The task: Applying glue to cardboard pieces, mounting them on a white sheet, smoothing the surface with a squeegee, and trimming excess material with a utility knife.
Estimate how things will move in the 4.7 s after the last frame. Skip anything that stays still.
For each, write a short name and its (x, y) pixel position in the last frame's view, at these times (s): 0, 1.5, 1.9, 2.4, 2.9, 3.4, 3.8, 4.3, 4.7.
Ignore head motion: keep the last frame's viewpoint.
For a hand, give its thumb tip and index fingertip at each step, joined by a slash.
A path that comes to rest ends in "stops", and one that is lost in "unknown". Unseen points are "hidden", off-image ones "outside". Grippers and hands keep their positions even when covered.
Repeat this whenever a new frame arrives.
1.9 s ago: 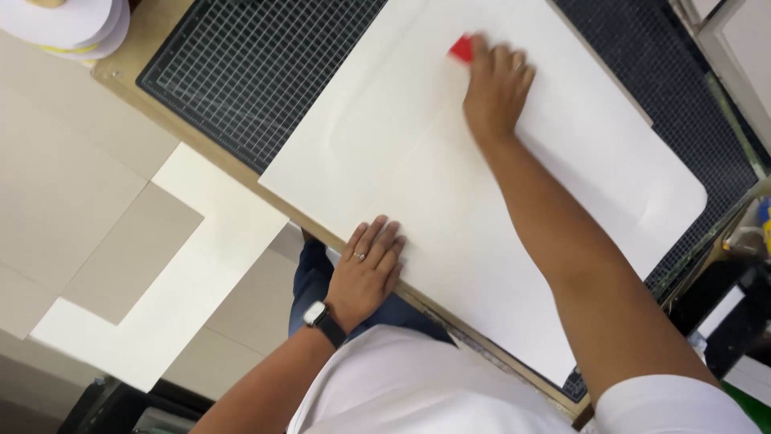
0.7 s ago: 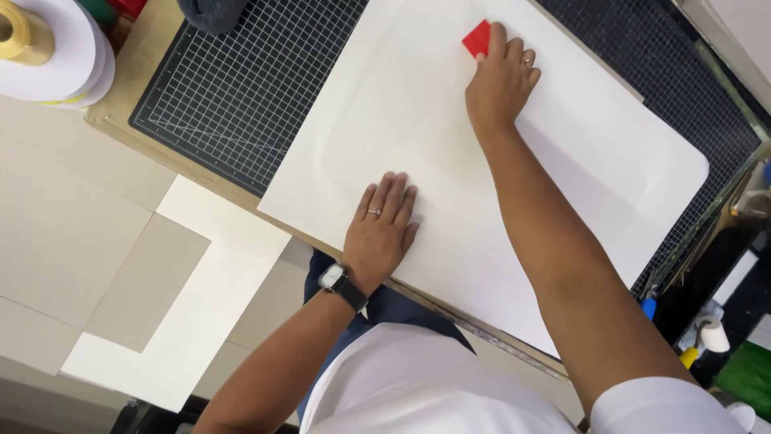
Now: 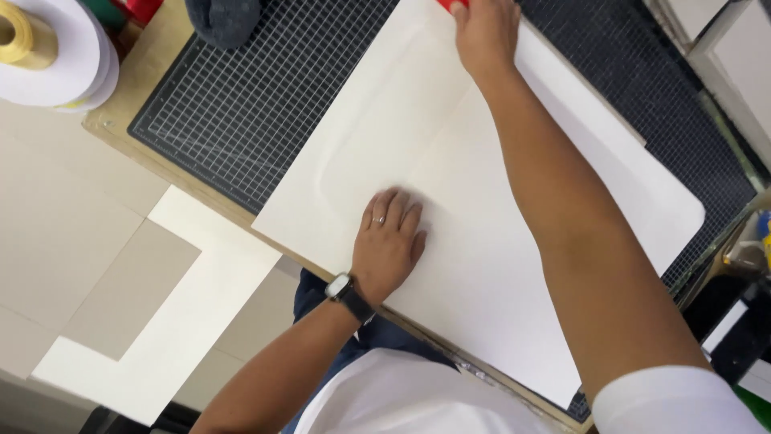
red plastic squeegee: hidden (412, 21) (398, 48) (341, 140) (441, 61) (402, 11) (330, 176) (347, 150) (354, 216)
white sheet with mounted cardboard: (479, 187) (479, 187) (479, 187) (479, 187) (479, 187) (454, 205) (470, 198) (484, 199) (487, 210)
left hand: (425, 225)/(422, 201) (477, 150)/(467, 107) (478, 149)/(469, 105) (480, 152)/(470, 132) (409, 210)/(403, 168) (361, 275)/(352, 238) (350, 285)/(345, 246) (338, 292)/(342, 252) (333, 293)/(341, 253)

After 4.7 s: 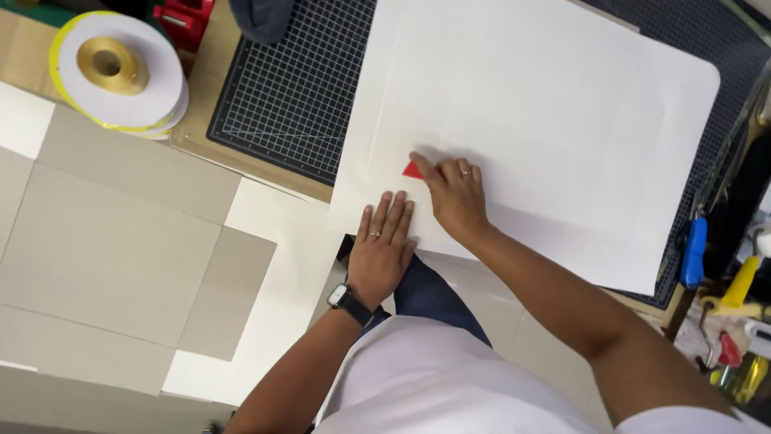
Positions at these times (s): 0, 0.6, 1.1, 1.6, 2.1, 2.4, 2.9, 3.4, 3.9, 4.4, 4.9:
red plastic squeegee: (413, 169) (442, 140) (443, 168) (394, 178) (373, 182) (412, 146) (466, 99) (468, 44) outside (381, 116) (497, 138)
right hand: (434, 172)/(420, 150) (455, 151)/(447, 124) (454, 174)/(444, 154) (402, 186)/(390, 163) (383, 186)/(371, 165) (416, 151)/(413, 126) (473, 119)/(467, 88) (469, 73)/(466, 34) (420, 11)/outside (392, 132)/(377, 113) (505, 159)/(505, 156)

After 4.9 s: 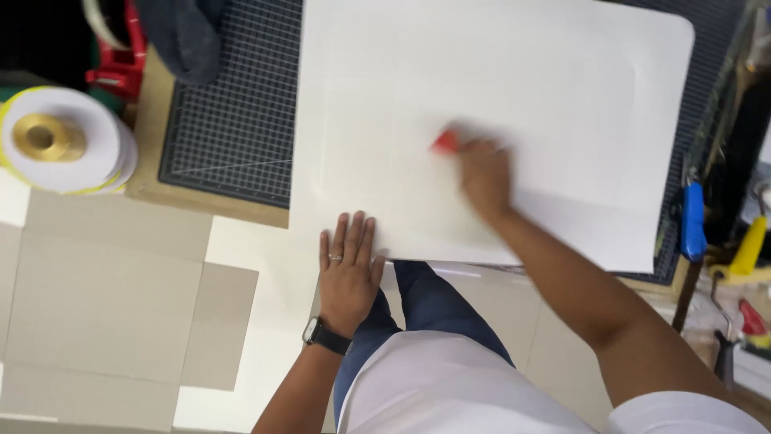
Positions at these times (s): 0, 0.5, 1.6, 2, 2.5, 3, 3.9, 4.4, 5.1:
red plastic squeegee: (447, 141) (331, 95) (642, 71) (596, 179) (554, 184) (676, 237) (657, 253) stops
white sheet with mounted cardboard: (482, 127) (482, 127) (482, 127) (482, 127) (482, 127) (489, 114) (448, 187) (405, 217) (86, 384)
left hand: (384, 259)/(373, 222) (391, 258)/(379, 221) (414, 219)/(413, 186) (405, 226)/(405, 193) (405, 225)/(405, 193) (346, 173)/(325, 149) (405, 288)/(399, 276) (380, 350)/(371, 343) outside
right hand: (468, 158)/(469, 154) (374, 106)/(356, 77) (617, 92)/(646, 88) (584, 192)/(600, 177) (550, 208)/(561, 195) (670, 249)/(698, 238) (461, 245)/(470, 210) (495, 182)/(506, 157) (253, 366)/(245, 352)

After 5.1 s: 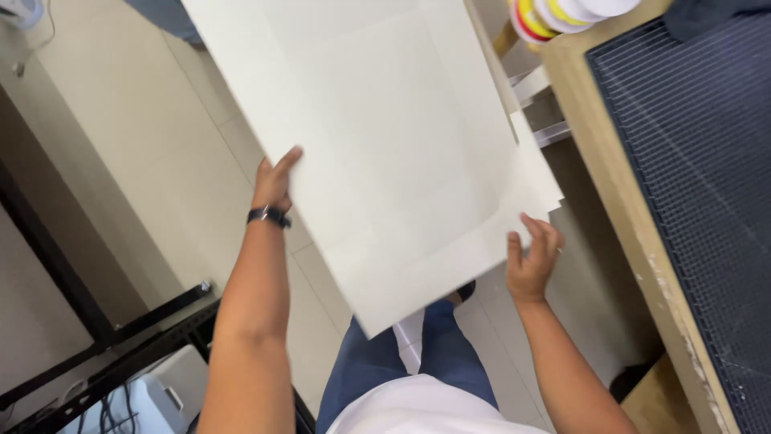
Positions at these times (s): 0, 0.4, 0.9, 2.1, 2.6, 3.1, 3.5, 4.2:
white sheet with mounted cardboard: (379, 115) (396, 113) (397, 116) (446, 172) hidden hidden hidden hidden
stack of white sheets with mounted cardboard: (520, 133) (520, 133) (370, 118) (420, 175) (459, 83) (397, 138) (391, 129) (388, 120)
white sheet with mounted cardboard: hidden hidden hidden hidden (454, 77) (398, 131) (393, 121) (393, 116)
left hand: (306, 144)/(297, 143) (316, 134)/(281, 131) (326, 161)/(320, 163) (388, 131)/(392, 78) (481, 197)/(464, 123) (478, 167)/(469, 133) (336, 200)/(298, 193) (336, 236)/(314, 226)
right hand: (514, 236)/(525, 221) (423, 199)/(432, 179) (422, 181)/(437, 158) (426, 100)/(425, 60) (484, 123)/(480, 108) (521, 187)/(505, 187) (558, 231)/(538, 230) (531, 205)/(547, 198)

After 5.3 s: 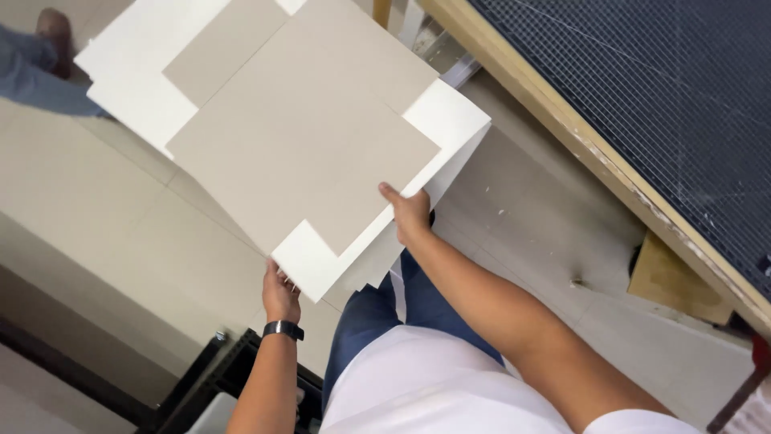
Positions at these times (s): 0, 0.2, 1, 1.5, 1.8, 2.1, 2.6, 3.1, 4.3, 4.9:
white sheet with mounted cardboard: (295, 127) (307, 116) (763, 87) (727, 88) (728, 50) (727, 40) (726, 32) (721, 36) stops
left hand: (271, 257)/(281, 258) (249, 255)/(278, 250) (608, 242)/(599, 210) (691, 219)/(724, 180) (699, 179)/(713, 138) (693, 172)/(708, 133) (689, 157)/(704, 123) (756, 163)/(770, 140) (766, 160)/outside outside
right hand: (375, 183)/(398, 177) (376, 188)/(395, 178) outside outside outside outside outside outside outside (764, 196)/outside

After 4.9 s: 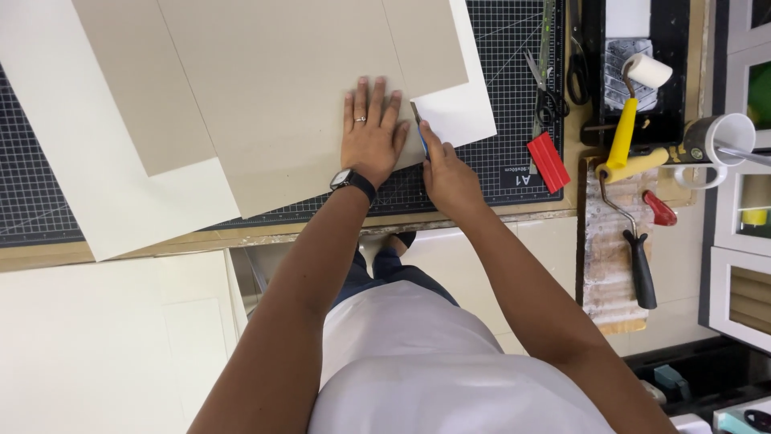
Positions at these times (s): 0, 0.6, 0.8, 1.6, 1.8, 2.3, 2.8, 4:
white sheet with mounted cardboard: (259, 60) (259, 60) (259, 60) (252, 49) (247, 47) (271, 105) (265, 82) (284, 120)
blue utility knife: (423, 135) (442, 189) (468, 192) (470, 63) (415, 52) (413, 185) (385, 148) (368, 189)
left hand: (408, 123)/(398, 91) (408, 121)/(399, 90) (414, 130)/(419, 98) (367, 190)/(351, 162) (285, 241)/(235, 245) (298, 246)/(282, 246) (245, 185)/(217, 184) (341, 173)/(325, 149)
right hand: (424, 163)/(424, 125) (446, 225)/(444, 186) (468, 212)/(468, 168) (474, 85)/(472, 60) (440, 67)/(427, 48) (432, 186)/(420, 166) (394, 164)/(384, 138) (389, 200)/(366, 173)

